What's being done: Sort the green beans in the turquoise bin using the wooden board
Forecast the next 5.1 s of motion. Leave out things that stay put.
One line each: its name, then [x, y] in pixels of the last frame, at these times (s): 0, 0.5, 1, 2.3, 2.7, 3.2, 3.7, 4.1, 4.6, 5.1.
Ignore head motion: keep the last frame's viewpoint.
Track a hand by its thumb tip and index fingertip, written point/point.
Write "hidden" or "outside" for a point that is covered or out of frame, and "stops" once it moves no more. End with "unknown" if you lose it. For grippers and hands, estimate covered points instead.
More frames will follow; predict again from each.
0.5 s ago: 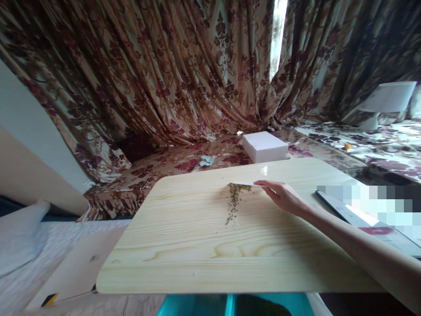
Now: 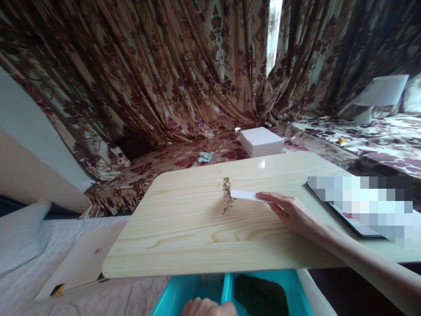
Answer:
white plastic card: [251, 196] [253, 210] [287, 202] [276, 229] [280, 232] [288, 230] [285, 236] [297, 257] [303, 228] [300, 237]
turquoise divided bin: hidden [230, 309] outside outside outside outside outside outside outside outside
small scattered pile of green beans: [228, 193] [228, 194] [234, 201] [234, 203] [234, 205] stops
right hand: [270, 201]/[254, 197] [275, 219]/[256, 214] [308, 212]/[294, 205] [310, 245]/[288, 237] [314, 247]/[292, 238] [325, 250]/[302, 240] [325, 258]/[300, 248] [340, 279]/[315, 265] [325, 226]/[321, 218] [326, 232]/[315, 221]

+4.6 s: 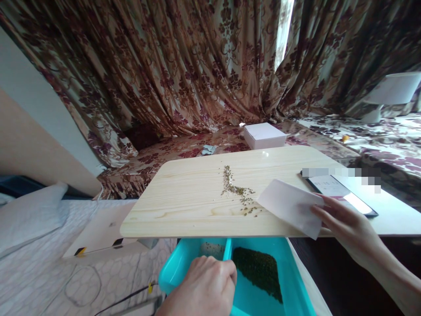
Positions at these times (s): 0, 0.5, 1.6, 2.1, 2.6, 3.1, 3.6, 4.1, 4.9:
white plastic card: [291, 207] [287, 212] [268, 205] [260, 210] [272, 204] [281, 200] [273, 200] [272, 198] [266, 196]
turquoise divided bin: [229, 276] [226, 278] [221, 277] [212, 278] [215, 277] [220, 276] stops
left hand: [227, 274]/[232, 288] [224, 277]/[229, 291] [217, 275]/[224, 290] [206, 278]/[214, 293] [211, 275]/[218, 291] [216, 279]/[224, 292] stops
right hand: [309, 204]/[308, 199] [307, 206]/[301, 200] [280, 200]/[276, 194] [273, 205]/[267, 199] unknown

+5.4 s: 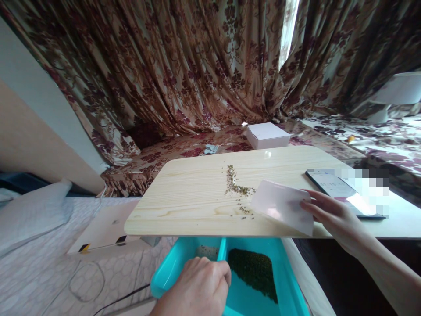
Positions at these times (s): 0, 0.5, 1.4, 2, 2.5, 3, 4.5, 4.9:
white plastic card: [283, 206] [281, 213] [279, 208] [277, 207] [276, 206] [278, 209] [276, 209] [273, 212]
right hand: [298, 201]/[297, 196] [294, 207]/[295, 199] [292, 201]/[290, 196] [291, 200]/[288, 194] [287, 196]/[285, 191] [288, 200]/[287, 195] [288, 201]/[286, 194] [284, 204]/[281, 194]

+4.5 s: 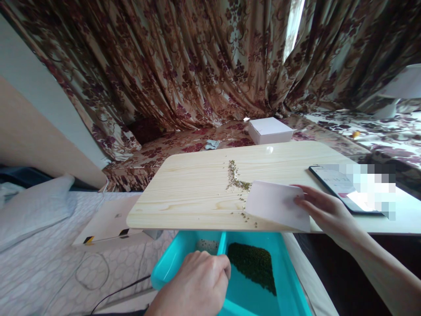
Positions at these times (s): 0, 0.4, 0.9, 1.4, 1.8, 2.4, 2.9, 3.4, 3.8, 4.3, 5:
white plastic card: [278, 205] [275, 207] [283, 209] [273, 208] [266, 205] [284, 213] [285, 211] [289, 199] [284, 199] [285, 204] [285, 205]
turquoise divided bin: [224, 271] [224, 271] [223, 272] [221, 272] [210, 274] [214, 274] [217, 270] stops
left hand: [220, 269]/[227, 284] [220, 269]/[227, 284] [218, 270]/[226, 285] [217, 271]/[225, 288] [205, 273]/[213, 290] [208, 273]/[216, 288] [212, 276]/[219, 288] [212, 274]/[220, 287] stops
right hand: [291, 197]/[289, 189] [287, 199]/[284, 190] [297, 203]/[294, 194] [287, 201]/[284, 195] [278, 199]/[275, 192] [303, 210]/[302, 199] [300, 208]/[302, 199] [304, 197]/[302, 187] [299, 196]/[299, 187] [301, 204]/[299, 191] [300, 206]/[299, 192]

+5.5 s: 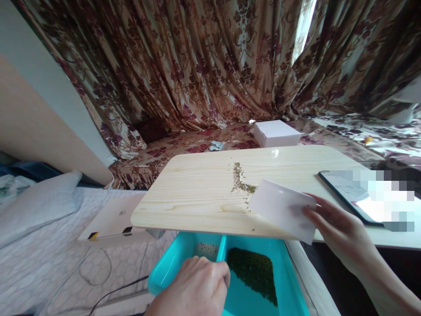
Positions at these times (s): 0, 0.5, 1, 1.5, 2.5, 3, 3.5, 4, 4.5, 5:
white plastic card: [283, 210] [279, 203] [284, 213] [282, 213] [278, 212] [262, 201] [269, 198] [276, 195] [260, 196] [262, 230]
turquoise divided bin: [223, 276] [223, 275] [223, 276] [227, 276] [225, 276] [214, 275] [212, 276] [216, 276] [210, 274] [197, 276]
left hand: [217, 276]/[224, 291] [217, 277]/[223, 292] [218, 277]/[224, 292] [221, 277]/[228, 294] [219, 277]/[225, 294] [207, 275]/[216, 290] [204, 278]/[213, 292] [204, 277]/[216, 290] [199, 272]/[210, 286] [190, 281]/[201, 293]
right hand: [301, 206]/[300, 195] [295, 198]/[292, 189] [303, 206]/[299, 196] unknown

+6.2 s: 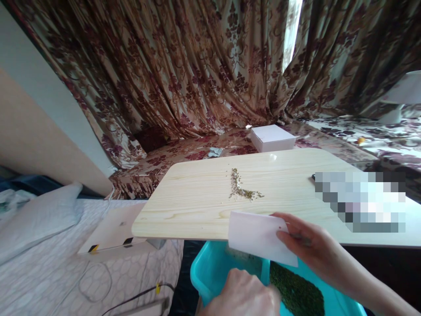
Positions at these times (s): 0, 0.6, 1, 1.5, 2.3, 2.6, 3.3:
white plastic card: [262, 237] [277, 190] [268, 202] [268, 201] [260, 206] [258, 205] [286, 212]
turquoise divided bin: [267, 285] [232, 281] [232, 282] [222, 284] [209, 284] stops
left hand: [262, 308]/outside [226, 290]/[233, 300] [225, 288]/[232, 301] [216, 285]/[224, 303] [202, 282]/[212, 300] stops
right hand: [274, 226]/[266, 218] [288, 187]/[287, 184] [278, 197]/[279, 194] [282, 198]/[281, 190] [270, 202]/[270, 193] [267, 200]/[268, 193] [299, 209]/[298, 195]

